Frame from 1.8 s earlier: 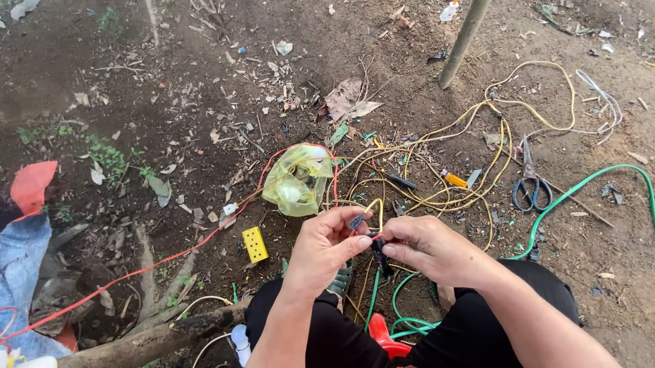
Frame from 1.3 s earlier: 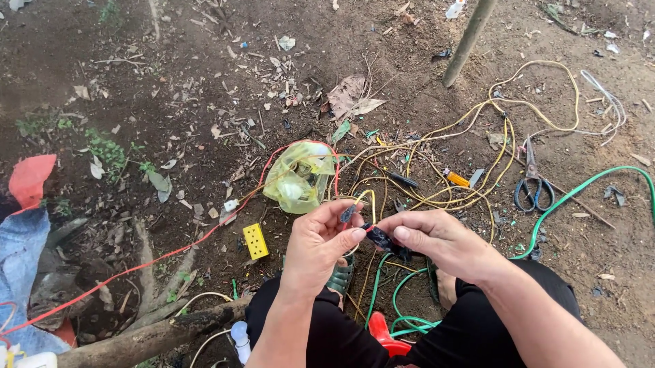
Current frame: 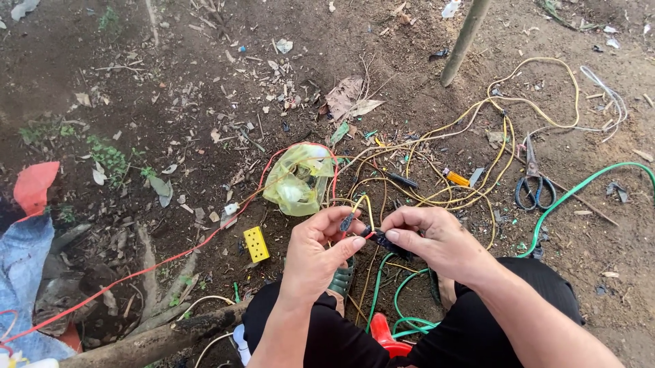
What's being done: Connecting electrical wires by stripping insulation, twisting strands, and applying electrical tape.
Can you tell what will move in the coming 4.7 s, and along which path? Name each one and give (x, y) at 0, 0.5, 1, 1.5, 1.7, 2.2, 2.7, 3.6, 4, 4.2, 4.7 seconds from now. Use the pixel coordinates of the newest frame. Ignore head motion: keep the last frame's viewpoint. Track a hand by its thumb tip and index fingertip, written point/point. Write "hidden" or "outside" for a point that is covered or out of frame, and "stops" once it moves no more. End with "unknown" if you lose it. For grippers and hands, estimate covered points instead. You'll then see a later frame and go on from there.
spliced yellow and red wires: (365, 215) (366, 224) (368, 230) (369, 250) (369, 235) (367, 229) (365, 227) (366, 238) (371, 236) (370, 228) (369, 228)
black tape strip: (388, 243) (387, 261) (379, 247) (378, 242) (387, 235) (385, 232) (379, 221) (379, 229) (376, 255) (381, 253) (384, 258)
left hand: (364, 244)/(356, 214) (355, 255)/(355, 221) (366, 266)/(369, 234) (370, 271)/(368, 229) (361, 250)/(349, 231) (380, 260)/(376, 254) (372, 244)/(370, 241) (365, 255)/(367, 229) (358, 244)/(372, 238) (369, 256)/(376, 241) (370, 252)/(374, 247)
right hand: (393, 236)/(385, 239) (388, 245)/(386, 228) (384, 261)/(386, 251) (389, 263)/(394, 255) (392, 259)/(405, 254) (391, 256)/(395, 242) (387, 245)/(387, 233) (387, 252)/(387, 246) (384, 259)/(384, 253) (389, 251)/(386, 244) (397, 258)/(379, 242)

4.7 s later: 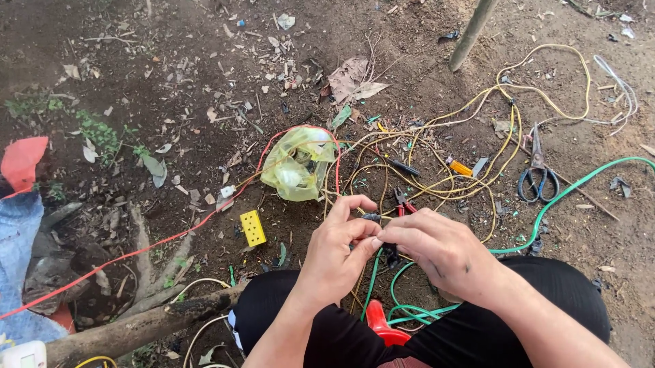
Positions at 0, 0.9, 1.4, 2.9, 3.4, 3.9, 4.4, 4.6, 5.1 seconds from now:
spliced yellow and red wires: (375, 220) (375, 218) (381, 214) (381, 214) (382, 218) (389, 223) (385, 216) (380, 213) (377, 207)
black tape strip: (390, 251) (395, 229) (395, 206) (392, 229) (391, 233) (389, 236) (386, 238) (386, 244) (398, 229)
left hand: (375, 245)/(380, 240) (383, 239)/(386, 236) (394, 233)/(389, 227) (384, 224)/(391, 215) (384, 241)/(387, 231) (384, 227)/(382, 230) (380, 228)/(381, 236) (379, 226)/(381, 234) (387, 229)/(390, 228)
right hand: (403, 252)/(385, 236) (397, 231)/(398, 233) (403, 215)/(404, 214) (397, 226)/(393, 224) (399, 226)/(401, 237) (401, 243)/(401, 232) (404, 222)/(396, 207) (394, 217)/(382, 219) (395, 225)/(395, 223)

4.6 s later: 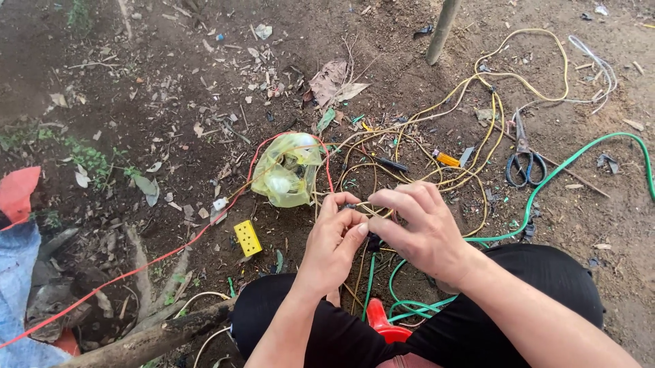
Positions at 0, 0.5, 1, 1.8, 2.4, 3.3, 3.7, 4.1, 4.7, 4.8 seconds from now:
spliced yellow and red wires: (364, 212) (360, 206) (362, 213) (360, 214) (365, 214) (363, 214) (361, 210) (372, 222) (370, 217) (369, 218)
black tape strip: (374, 242) (381, 227) (378, 210) (370, 216) (369, 227) (377, 230) (378, 231) (378, 228) (378, 226) (378, 222)
left hand: (365, 225)/(368, 233) (372, 228)/(376, 226) (375, 226)/(373, 224) (371, 220)/(365, 223) (372, 228)/(366, 218) (369, 232)/(371, 235) (370, 220)/(370, 222) (372, 234)/(372, 228) (372, 225)/(369, 232) (373, 225)/(370, 233)
right hand: (378, 215)/(366, 218) (378, 223)/(379, 221) (384, 223)/(388, 214) (377, 221)/(374, 218) (374, 231)/(378, 227) (378, 236)/(380, 240) (386, 239)/(381, 241) (391, 234)/(391, 225) (381, 227)/(384, 206) (384, 227)/(388, 212)

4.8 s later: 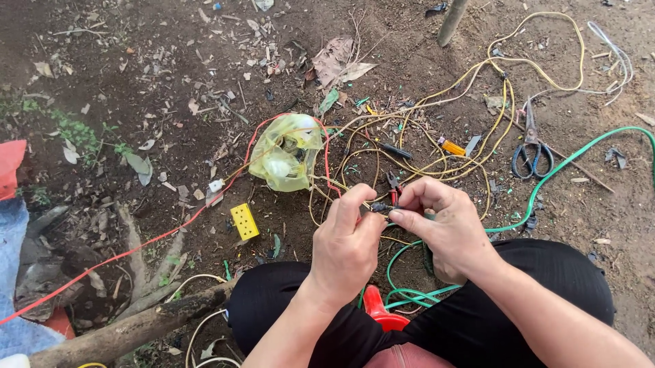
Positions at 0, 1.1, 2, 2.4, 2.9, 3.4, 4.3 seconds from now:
black tape strip: (387, 212) (382, 215) (375, 215) (371, 216) (385, 214) (386, 214) (375, 207)
left hand: (383, 216)/(380, 224) (374, 207)/(371, 215) (363, 208)/(370, 211) (365, 214)/(373, 217) (383, 220)/(381, 214) (386, 218)/(380, 214) (376, 204)/(370, 205)
right hand: (393, 217)/(398, 202) (382, 218)/(380, 220) (384, 214)/(384, 210) (377, 214)/(378, 218) (388, 207)/(390, 206) (387, 211)/(390, 200) (373, 210)/(381, 199)

